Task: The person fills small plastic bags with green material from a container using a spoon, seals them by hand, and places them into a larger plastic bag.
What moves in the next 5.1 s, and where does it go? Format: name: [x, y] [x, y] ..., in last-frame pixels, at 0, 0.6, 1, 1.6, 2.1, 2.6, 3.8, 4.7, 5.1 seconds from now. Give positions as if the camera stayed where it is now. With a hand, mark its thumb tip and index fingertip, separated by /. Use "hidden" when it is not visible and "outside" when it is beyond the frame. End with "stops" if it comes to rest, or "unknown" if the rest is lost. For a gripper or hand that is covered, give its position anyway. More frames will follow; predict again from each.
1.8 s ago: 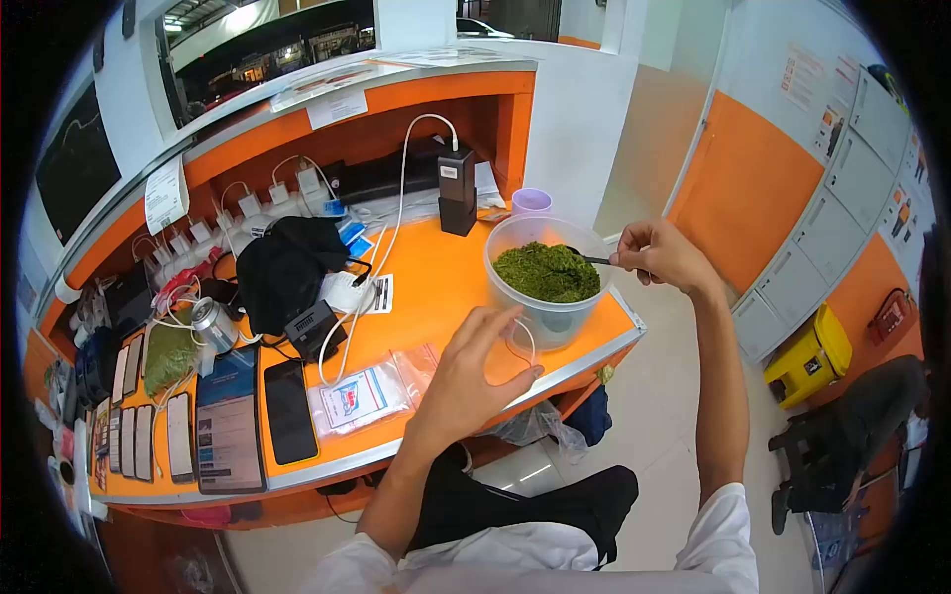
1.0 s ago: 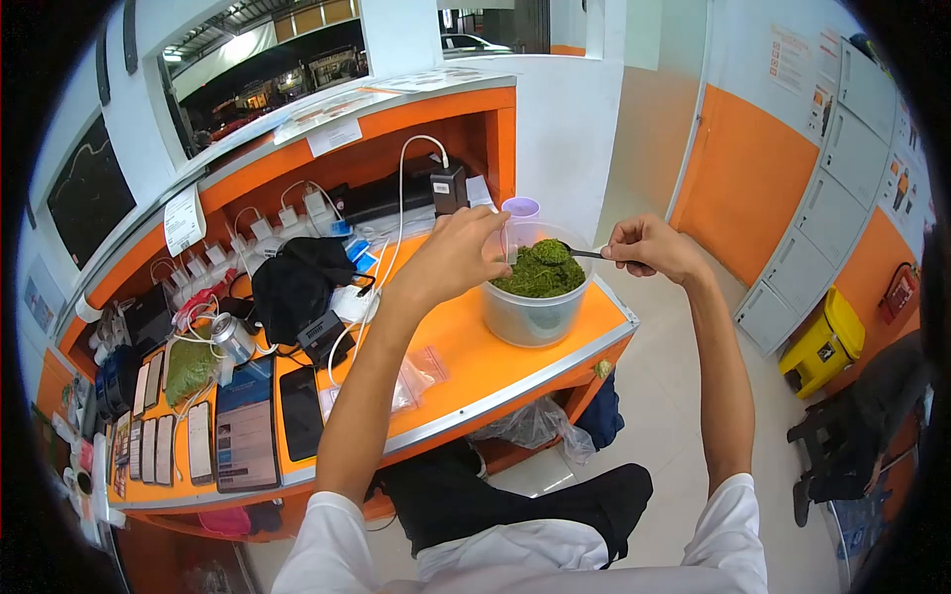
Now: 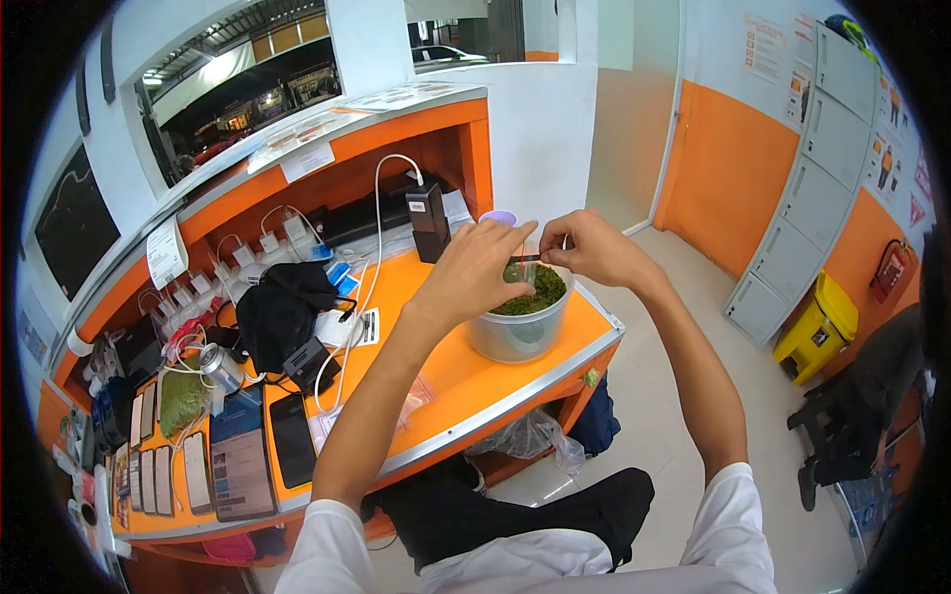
black long-handled spoon: [544, 257] [540, 246] [538, 252] [557, 221] [556, 287] stops
small clear zip bag: [514, 267] [497, 251] [495, 248] [478, 241] [440, 257] [490, 288] [571, 399] [560, 421] hidden
large clear plastic bag: [529, 438] [529, 438] [529, 438] [529, 438] [529, 438] [529, 438] [529, 438] [531, 441] [535, 459]
left hand: [526, 286]/[531, 227] [516, 272]/[501, 220] [519, 267]/[504, 231] [506, 250]/[491, 237] [427, 224]/[482, 218] [480, 269]/[499, 260] [563, 385]/[565, 377] [533, 453]/[533, 452] [529, 478]/[529, 468]
right hand: [547, 261]/[551, 259] [543, 251]/[542, 246] [549, 255]/[545, 249] [587, 228]/[585, 222] [506, 239]/[510, 224] [507, 250]/[509, 251] [588, 389]/[601, 393] [568, 428]/[567, 424] [546, 421]/[544, 415]

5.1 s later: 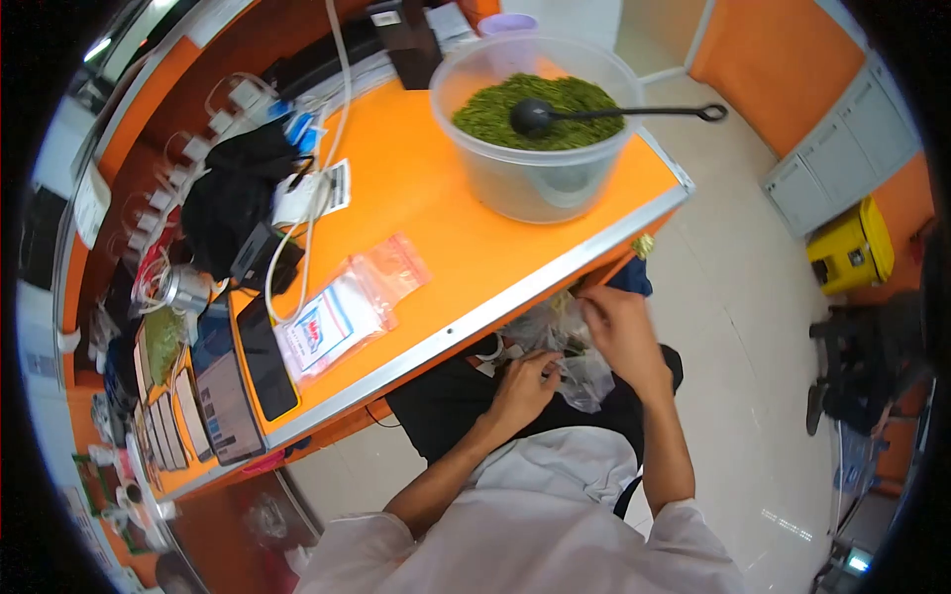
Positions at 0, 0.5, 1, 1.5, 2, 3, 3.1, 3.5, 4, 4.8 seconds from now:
small clear zip bag: [397, 264] [379, 278] [377, 274] [398, 227] [408, 240] [520, 336] [524, 335] [492, 316] [507, 304] [487, 297]
large clear plastic bag: [565, 349] [536, 350] [532, 351] [540, 344] [549, 331] stops
left hand: [556, 370]/[557, 356] [546, 384]/[544, 354] [544, 388]/[545, 363] [527, 381]/[528, 360] [458, 349]/[452, 324] [496, 349]/[491, 336] [500, 347]/[491, 338] [493, 320]/[495, 322] [505, 318]/[504, 315] [518, 327]/[503, 326]
right hand: [584, 306]/[581, 297] [401, 285]/[398, 265] [397, 277]/[402, 273] [414, 221]/[428, 227] [433, 236]/[433, 225] [523, 328]/[514, 279] [521, 331]/[517, 278] [500, 361]/[507, 320] [522, 343]/[521, 307] [528, 329]/[521, 310]

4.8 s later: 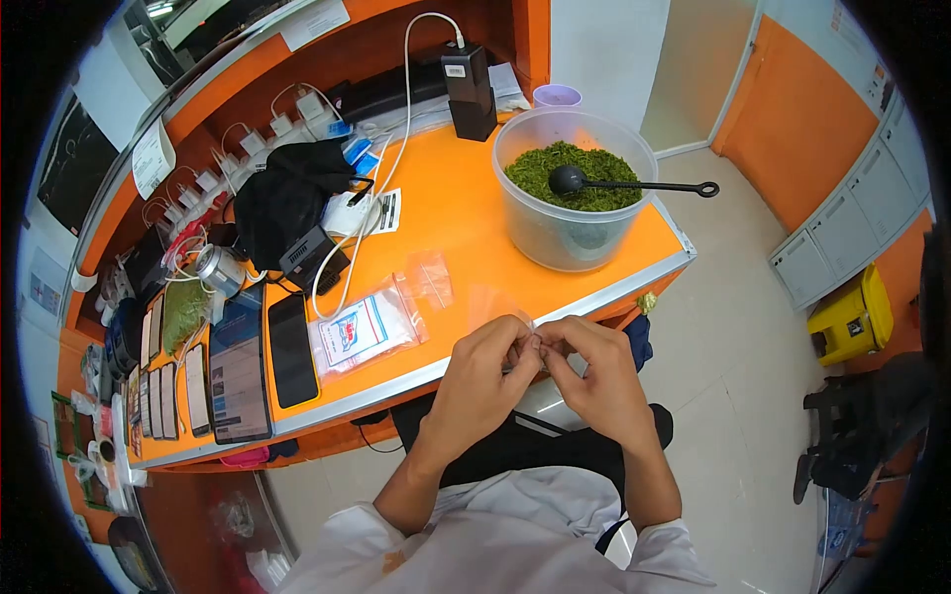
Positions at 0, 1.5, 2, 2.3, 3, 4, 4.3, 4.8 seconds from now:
black long-handled spoon: [635, 184] [635, 184] [635, 184] [635, 184] [612, 140] [630, 157] [646, 165] [647, 167]
small clear zip bag: [513, 324] [548, 338] [553, 353] [528, 340] [516, 283] [516, 263] [490, 236] [499, 172]
left hand: [537, 348]/[525, 347] [500, 308]/[503, 333] [566, 391]/[572, 309] [548, 373]/[545, 292] [542, 315]/[530, 249] [546, 299]/[526, 225] [521, 270]/[497, 182] [523, 205]/[506, 123]
right hand: [545, 351]/[542, 335] [573, 367]/[573, 316] [573, 369]/[567, 336] [622, 298]/[616, 277] [632, 142]/[615, 142] [636, 159]/[645, 161] [656, 164]/[666, 167] [657, 164]/[668, 168]

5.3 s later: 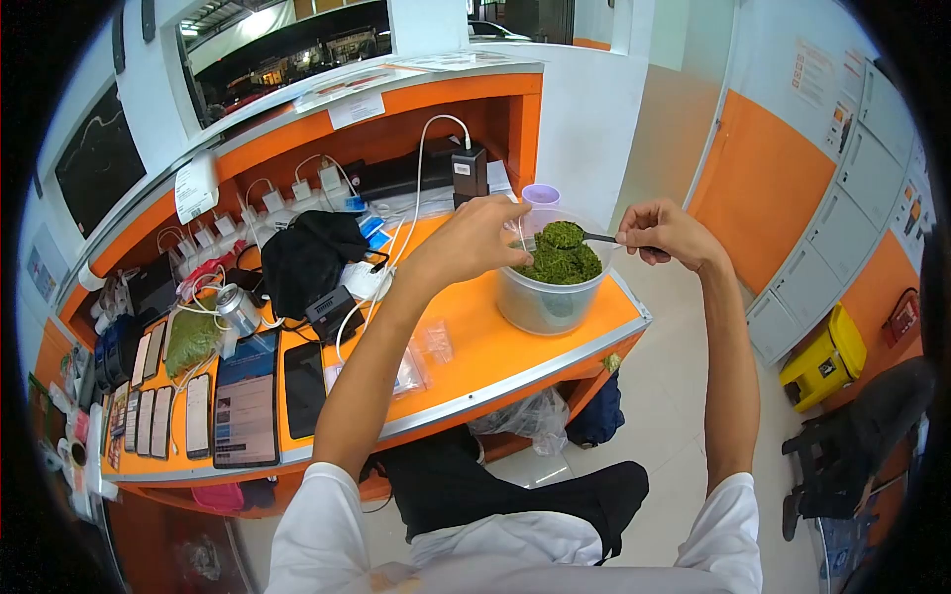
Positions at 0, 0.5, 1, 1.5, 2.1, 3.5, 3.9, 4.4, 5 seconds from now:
black long-handled spoon: [606, 239] [593, 232] [585, 228] [588, 212] [586, 212] [595, 255] stops
small clear zip bag: [514, 238] [537, 240] [555, 234] [555, 223] [551, 221] [513, 224] [532, 188] [552, 200] [556, 243]
left hand: [524, 260]/[526, 209] [543, 264]/[552, 210] [569, 265]/[574, 191] [578, 252]/[563, 212] [581, 240]/[568, 200] [518, 162]/[520, 127] [543, 178]/[539, 132] [564, 234]/[564, 191] [562, 272]/[561, 227]
right hand: [620, 239]/[626, 243] [608, 234]/[614, 236] [591, 231]/[592, 229] [607, 205]/[604, 207] [602, 212]/[597, 211] [561, 215]/[562, 207] [547, 190]/[542, 194] [594, 180]/[639, 99] [641, 190]/[664, 149]

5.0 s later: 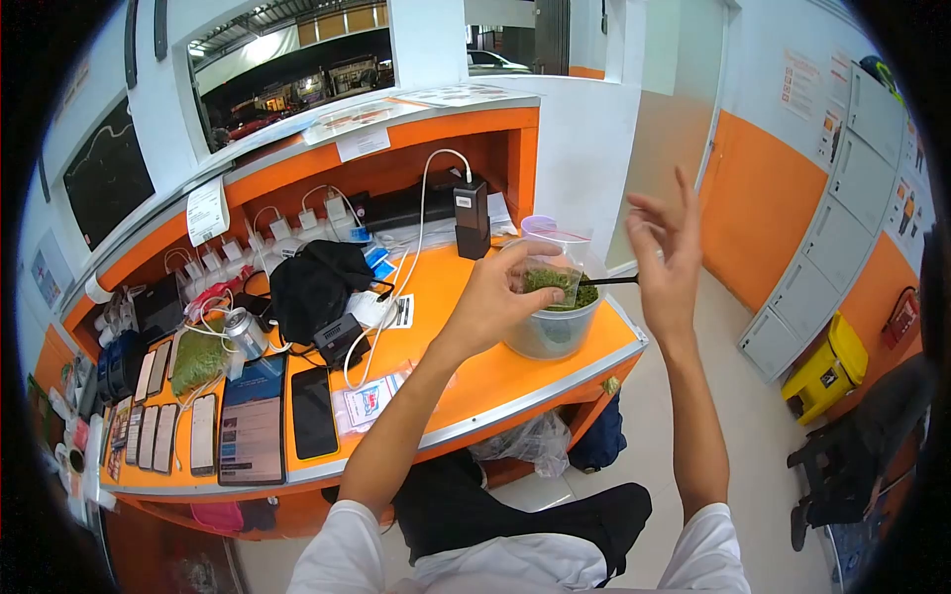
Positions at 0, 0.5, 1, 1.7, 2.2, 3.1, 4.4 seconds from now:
small clear zip bag: [553, 272] [562, 302] [567, 317] [559, 333] [567, 357] [597, 433] hidden
large clear plastic bag: [528, 441] [528, 441] [528, 441] [528, 441] [528, 441] [539, 439] [540, 466]
left hand: [559, 298]/[557, 256] [569, 330]/[571, 283] [559, 294]/[562, 288] [567, 308]/[566, 305] [561, 339]/[562, 339] [543, 462]/[544, 435] [538, 492]/[530, 497]
right hand: [629, 219]/[651, 180] [601, 282]/[594, 272] [598, 298]/[597, 294] [583, 314]/[586, 310] [594, 345]/[601, 343] [604, 435]/[602, 437] [540, 446]/[540, 443]

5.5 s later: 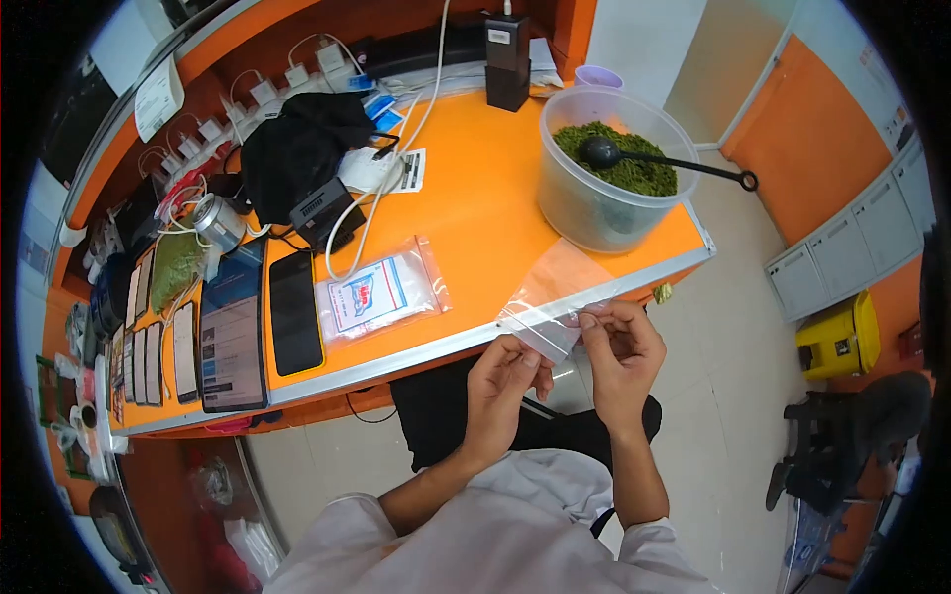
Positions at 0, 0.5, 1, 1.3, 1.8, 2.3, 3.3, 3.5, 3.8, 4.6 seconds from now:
small clear zip bag: [553, 301] [578, 321] [583, 321] [577, 327] [579, 332] [582, 351] [611, 369] [625, 368] [622, 388] [572, 361]
left hand: [526, 353]/[541, 355] [538, 352]/[542, 357] [558, 349]/[559, 359] [574, 353]/[570, 363] [576, 358]/[564, 366] [563, 362]/[559, 355] [593, 348]/[588, 365] [596, 357]/[586, 353] [625, 406]/[647, 349] [587, 404]/[602, 326]
right hand: [585, 322]/[586, 310] [594, 346]/[602, 336] [619, 327]/[630, 315] [579, 376]/[589, 356] [587, 365]/[587, 358] [597, 359]/[606, 342] [627, 389]/[639, 349] [636, 396]/[645, 355] [626, 395]/[625, 373] [682, 174]/[670, 155]

